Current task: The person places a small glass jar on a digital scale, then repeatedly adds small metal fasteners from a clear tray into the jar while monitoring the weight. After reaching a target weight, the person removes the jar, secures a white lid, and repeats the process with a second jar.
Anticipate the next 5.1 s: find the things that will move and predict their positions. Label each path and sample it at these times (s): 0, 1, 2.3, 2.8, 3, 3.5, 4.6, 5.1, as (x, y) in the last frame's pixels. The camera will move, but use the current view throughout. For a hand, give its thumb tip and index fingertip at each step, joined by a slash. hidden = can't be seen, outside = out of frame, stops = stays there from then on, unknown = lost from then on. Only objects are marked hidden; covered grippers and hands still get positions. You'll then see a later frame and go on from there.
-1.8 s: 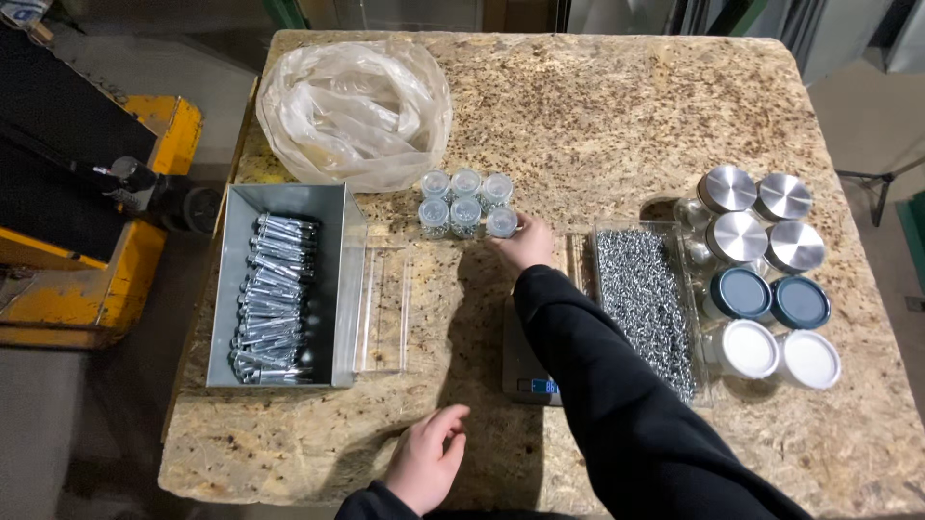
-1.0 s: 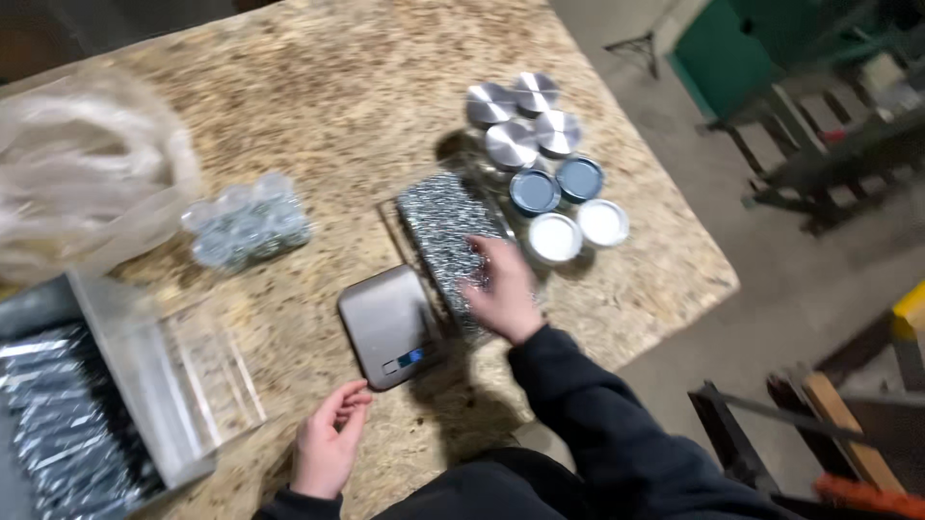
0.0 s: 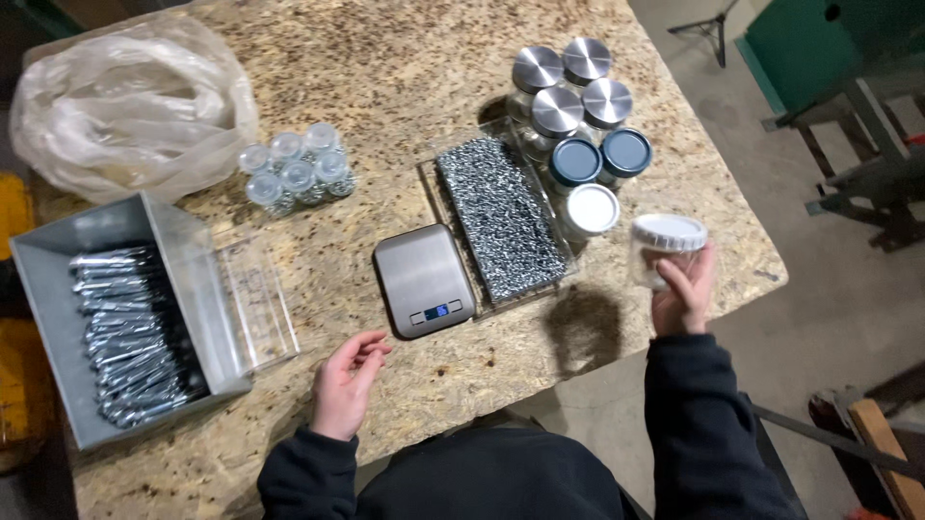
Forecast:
small glass jar: (665, 260) (396, 370) (430, 269) stops
white jar lid: (669, 231) (335, 375) (358, 296) (350, 300) (346, 298) stops
left hand: (379, 354)/(386, 334) (340, 386)/(358, 337) (381, 316)/(340, 285) (374, 319)/(334, 290) (368, 320)/(336, 291) (363, 334)/(357, 320) (422, 347)/(427, 320) (419, 343)/(424, 313)
right hand: (660, 266)/(689, 227) (367, 430)/(359, 356) (416, 309)/(434, 243) (434, 302)/(459, 229) (507, 277)/(508, 241) (517, 280)/(510, 245) (527, 263)/(520, 257) (525, 267)/(519, 257)

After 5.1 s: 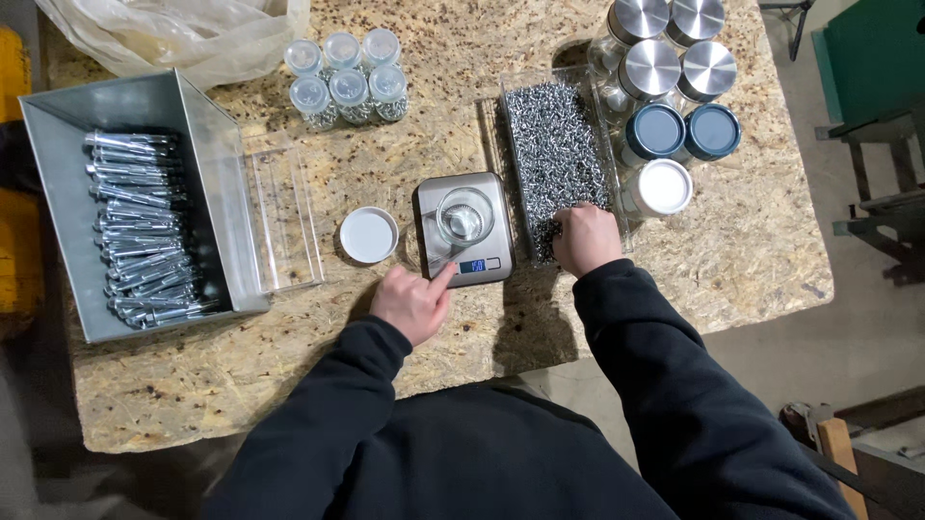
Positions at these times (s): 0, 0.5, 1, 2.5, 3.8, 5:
pinch of small screws: hidden (562, 226) (566, 223) (454, 222) (462, 220) (462, 220)
left hand: (443, 296)/(455, 267) (402, 285)/(398, 292) (400, 286)/(397, 291) (398, 293)/(392, 295) (399, 283)/(396, 288) (400, 283)/(395, 290)
right hand: (563, 237)/(557, 225) (561, 236)/(558, 222) (564, 231)/(563, 220) (459, 226)/(455, 222) (562, 232)/(554, 210) (528, 192)/(528, 171)

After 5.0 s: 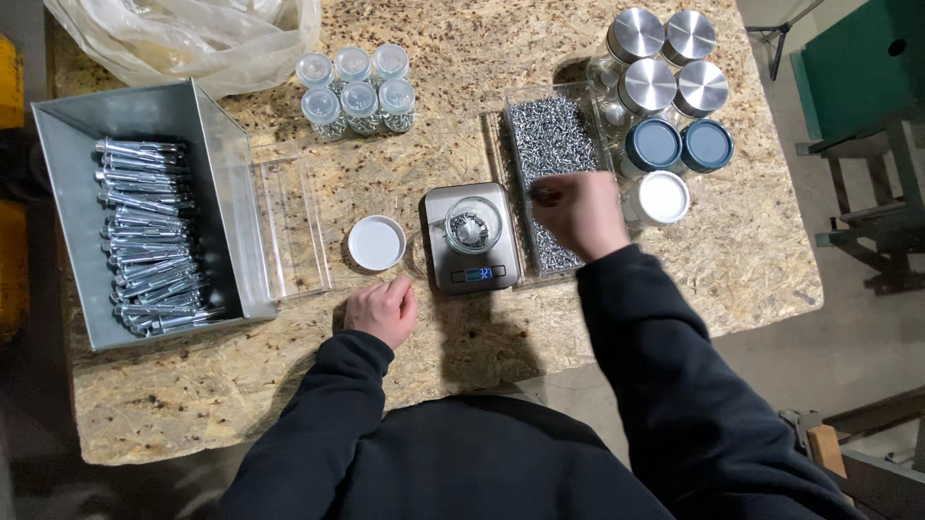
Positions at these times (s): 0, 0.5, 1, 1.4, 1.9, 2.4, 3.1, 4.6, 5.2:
pinch of small screws: (545, 196) (458, 229) (467, 228) hidden hidden hidden hidden hidden hidden
right hand: (534, 203)/(534, 183) (469, 232)/(456, 232) (468, 234)/(463, 226) (556, 221)/(542, 177) (554, 210)/(537, 197) (552, 218)/(542, 216) (562, 207)/(555, 208) (487, 218)/(473, 205) (546, 240)/(541, 210)

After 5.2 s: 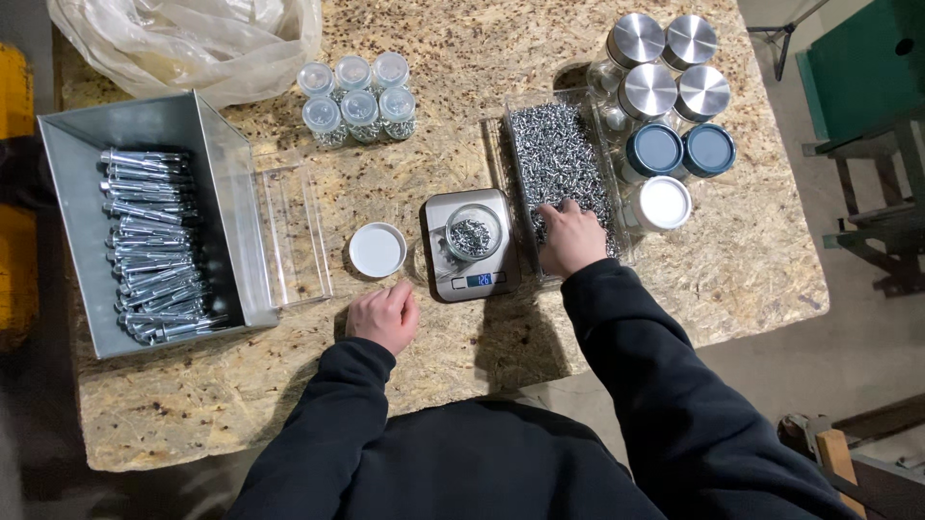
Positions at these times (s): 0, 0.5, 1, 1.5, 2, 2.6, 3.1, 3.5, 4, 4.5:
pinch of small screws: hidden hidden (539, 230) (543, 227) (558, 194) (462, 233) hidden hidden hidden hidden
right hand: (549, 246)/(543, 216) (552, 247)/(541, 227) (544, 243)/(542, 228) (544, 233)/(540, 226) (547, 200)/(547, 187) (465, 243)/(458, 237) (483, 217)/(474, 207) (501, 165)/(505, 172) (480, 182)/(481, 185) (475, 188)/(475, 188)

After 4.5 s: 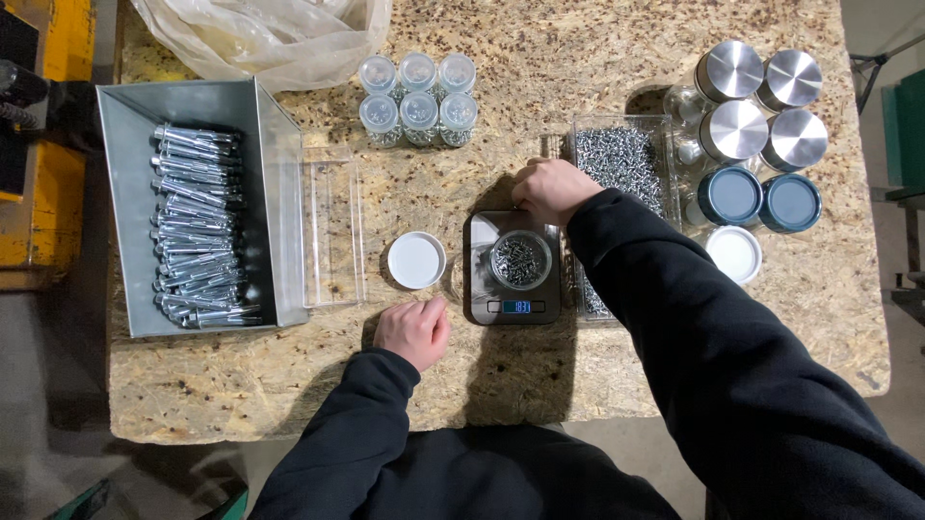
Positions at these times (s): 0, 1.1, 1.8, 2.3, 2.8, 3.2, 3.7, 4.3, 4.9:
pinch of small screws: hidden hidden hidden hidden (598, 272) (625, 255) (573, 229) (507, 257) hidden
right hand: (526, 207)/(526, 207) (566, 241)/(560, 240) (601, 278)/(590, 242) (602, 280)/(593, 263) (593, 285)/(593, 275) (612, 267)/(616, 258) (552, 241)/(555, 222) (513, 269)/(511, 260) (610, 245)/(601, 228)

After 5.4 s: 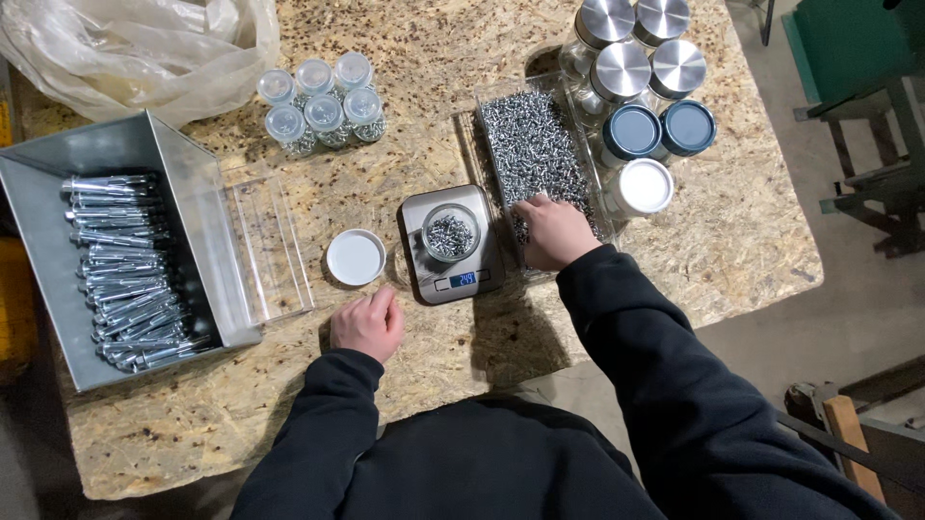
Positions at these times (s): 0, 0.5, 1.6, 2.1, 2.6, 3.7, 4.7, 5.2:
pinch of small screws: hidden (526, 227) (557, 210) (550, 196) (451, 226) hidden hidden hidden
left hand: (392, 304)/(388, 311) (391, 304)/(387, 309) (392, 302)/(391, 284) (437, 280)/(418, 236) (462, 265)/(424, 217) (397, 285)/(394, 263) (398, 287)/(402, 275) (397, 286)/(403, 274)
right hand: (534, 244)/(519, 215) (529, 242)/(520, 219) (542, 214)/(545, 204) (534, 207)/(531, 189) (442, 237)/(438, 221) (546, 256)/(540, 215) (540, 258)/(537, 238) (550, 241)/(543, 240)

